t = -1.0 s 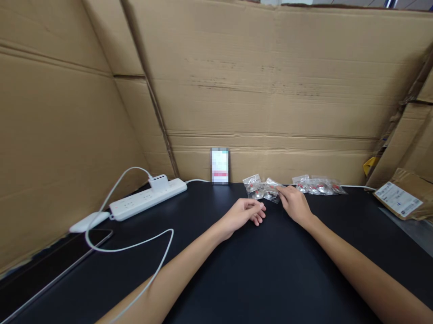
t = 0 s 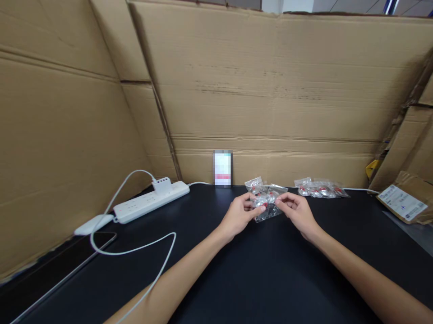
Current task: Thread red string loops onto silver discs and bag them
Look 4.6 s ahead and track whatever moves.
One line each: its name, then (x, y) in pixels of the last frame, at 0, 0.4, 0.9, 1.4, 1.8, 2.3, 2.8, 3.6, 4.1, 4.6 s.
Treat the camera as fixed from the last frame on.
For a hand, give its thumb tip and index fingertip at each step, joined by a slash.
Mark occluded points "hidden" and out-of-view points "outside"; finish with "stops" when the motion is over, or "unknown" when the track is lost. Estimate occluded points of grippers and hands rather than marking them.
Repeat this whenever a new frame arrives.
clear plastic bag: (267, 208) (264, 206) (264, 214) (254, 210) (251, 208) (232, 204) stops
silver disc: (264, 204) (266, 205) (268, 211) (275, 205) (275, 207) (279, 206) (281, 221) hidden hidden hidden
red string loop: hidden hidden (272, 214) (280, 205) (281, 205) (283, 206) (283, 222) hidden hidden hidden
red string loop: hidden hidden hidden hidden hidden (262, 217) (264, 223) (265, 225) hidden hidden
left hand: (268, 207)/(261, 205) (264, 201)/(259, 201) (268, 206)/(264, 208) (250, 197)/(248, 205) (250, 195)/(251, 195) (265, 211)/(268, 209) (265, 218)/(268, 219) (267, 227)/(267, 223) (270, 231)/(269, 226) (273, 229)/(266, 224)
right hand: (276, 200)/(277, 204) (275, 205)/(270, 204) (271, 211)/(270, 210) (279, 202)/(283, 203) (277, 203)/(280, 204) (281, 201)/(282, 206) (284, 218)/(280, 221) (271, 226)/(264, 226) (270, 224)/(266, 229) (271, 221)/(269, 226)

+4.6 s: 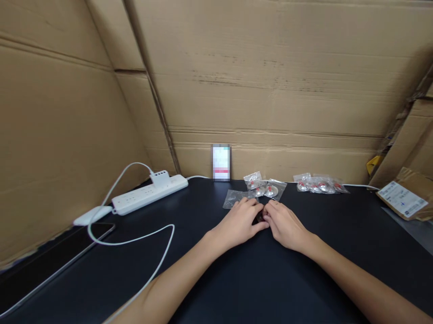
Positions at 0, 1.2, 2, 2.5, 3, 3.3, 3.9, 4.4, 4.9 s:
red string loop: hidden hidden (280, 217) (278, 215) (276, 213) (278, 204) (274, 218) (267, 228) (264, 226)
red string loop: hidden (262, 219) (260, 236) stops
left hand: (269, 223)/(263, 219) (265, 218)/(257, 211) (261, 212)/(265, 206) (280, 238)/(284, 218) (278, 239)/(280, 219) (280, 243)/(285, 216) (262, 211)/(267, 213) (260, 211)/(260, 217) (258, 212)/(261, 212)
right hand: (269, 216)/(266, 221) (269, 218)/(268, 223) (281, 215)/(279, 216) (282, 213)/(280, 216) (280, 209)/(276, 210) (280, 204)/(277, 205) (280, 220)/(277, 219) (266, 233)/(263, 234) (263, 233)/(263, 229)

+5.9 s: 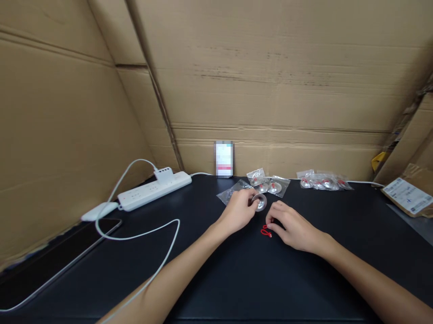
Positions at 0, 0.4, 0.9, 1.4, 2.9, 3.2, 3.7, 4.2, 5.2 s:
silver disc: (259, 202) (264, 203) (267, 202) (269, 204) (276, 200) (276, 197) (278, 199) (278, 198) (274, 199)
red string loop: (265, 227) (273, 204) (277, 203) (283, 202) (276, 200) (274, 196) (282, 199) (280, 198) (270, 197)
left hand: (259, 200)/(262, 203) (269, 204)/(269, 207) (271, 206)/(272, 205) (274, 207)/(275, 206) (276, 204)/(282, 198) (274, 200)/(281, 195) (279, 205)/(284, 193) (277, 203)/(284, 193) (271, 199)/(270, 197)
right hand: (270, 223)/(270, 228) (276, 203)/(273, 204) (275, 206)/(272, 203) (280, 202)/(277, 207) (282, 202)/(275, 207) (283, 202)/(272, 197) (283, 201)/(277, 201) (276, 205)/(276, 199) (272, 208)/(275, 191)

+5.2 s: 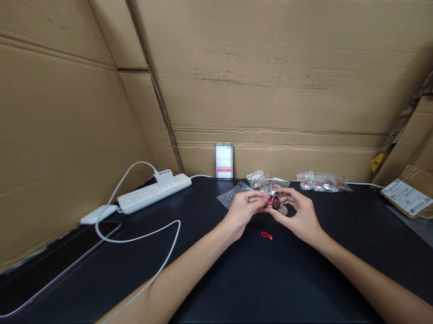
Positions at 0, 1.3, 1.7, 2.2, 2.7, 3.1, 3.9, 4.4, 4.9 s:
silver disc: (283, 212) (279, 210) (277, 207) (259, 197) (265, 200) (270, 205) (271, 206) (272, 205) (275, 206)
silver disc: (275, 201) (262, 209) (261, 210) (260, 211) (260, 211) hidden hidden hidden hidden
red string loop: (270, 199) (261, 209) (261, 211) (260, 212) (260, 212) hidden hidden hidden hidden
red string loop: (267, 235) (267, 235) (267, 235) (263, 234) (272, 211) (280, 203) (275, 206) (278, 208) (270, 206)
left hand: (271, 201)/(271, 198) (261, 205)/(262, 207) (265, 200)/(267, 203) (261, 195)/(259, 196) (267, 200)/(266, 199) (276, 205)/(272, 202) (277, 204)/(274, 205) (275, 208)/(269, 206) (272, 205)/(263, 204)
right hand: (272, 210)/(275, 193) (282, 207)/(283, 207) (278, 203)/(282, 204) (266, 234)/(267, 230) (275, 211)/(272, 215) (277, 206)/(274, 202) (279, 206)/(274, 208) (276, 208)/(271, 210) (270, 214)/(274, 207)

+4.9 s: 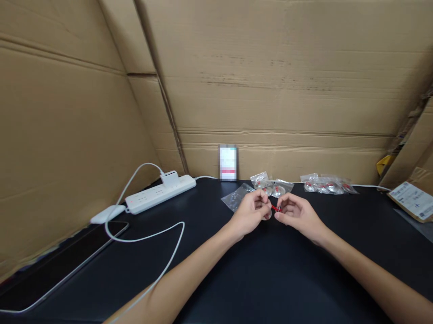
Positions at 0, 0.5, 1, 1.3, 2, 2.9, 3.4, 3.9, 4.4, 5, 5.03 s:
silver disc: (279, 208) (284, 204) (282, 203) (277, 199) (274, 205) (274, 204) (277, 207) (279, 211) (278, 209) (276, 204) (276, 204)
silver disc: hidden (264, 212) (267, 210) (268, 204) (272, 206) (273, 206) (276, 210) (277, 214) (277, 212) (275, 206) (276, 207)
red string loop: (275, 208) (283, 204) (281, 201) (280, 196) (281, 204) (282, 201) (282, 208) (282, 213) (281, 211) stops
left hand: (276, 206)/(267, 206) (265, 205)/(268, 201) (270, 209)/(267, 206) (275, 203)/(272, 205) (274, 198)/(278, 203) (281, 208)/(283, 205) (282, 210)/(289, 206) (281, 213)/(289, 206) (278, 210)/(287, 201) stops
right hand: (275, 215)/(278, 209) (284, 204)/(281, 201) (286, 195)/(280, 202) (283, 204)/(276, 199) (280, 211)/(273, 200) (283, 205)/(281, 204) (284, 207)/(285, 210) (284, 213)/(274, 207) (283, 211)/(281, 211) (281, 210)/(281, 205) (281, 211)/(282, 205)

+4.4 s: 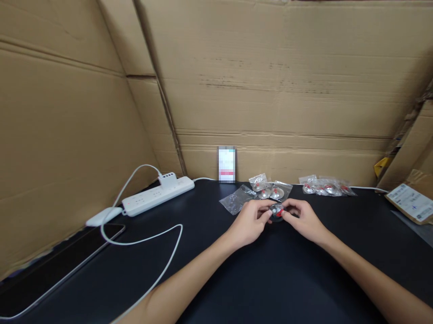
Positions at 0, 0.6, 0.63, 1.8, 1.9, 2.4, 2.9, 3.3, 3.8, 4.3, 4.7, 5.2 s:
clear plastic bag: (237, 199) (237, 199) (237, 199) (237, 199) (237, 199) (237, 199) (237, 199) (237, 199) (237, 199) (241, 197) (265, 203) (267, 199)
silver disc: (277, 212) (274, 206) (275, 207) (276, 214) (275, 213) (274, 213) (275, 216) (275, 218) (274, 215) (280, 207) (277, 206) (284, 198)
silver disc: (275, 214) (274, 209) (274, 210) (273, 217) (273, 215) (273, 215) (274, 218) (273, 218) (272, 217) (279, 209) (276, 209) (282, 200)
red string loop: (279, 213) (277, 210) (277, 210) (280, 214) (280, 213) (279, 214) (279, 217) (279, 220) (278, 216) (285, 206) (282, 207) (287, 201)
left hand: (277, 212)/(285, 203) (274, 210)/(282, 203) (274, 211)/(282, 203) (280, 207)/(286, 213) (277, 201)/(286, 212) (275, 202)/(283, 209) (277, 209)/(283, 211) (281, 212)/(280, 213) (281, 206)/(278, 215) (234, 200)/(228, 199) (262, 194)/(260, 195) (267, 193)/(262, 192)
right hand: (282, 214)/(279, 214) (279, 213)/(280, 208) (279, 213)/(280, 208) (283, 210)/(281, 214) (283, 210)/(281, 213) (281, 210)/(280, 210) (282, 214)/(279, 214) (284, 219)/(279, 218) (281, 216)/(279, 219) (287, 208)/(285, 208) (284, 208)/(282, 208) (289, 201)/(288, 202)

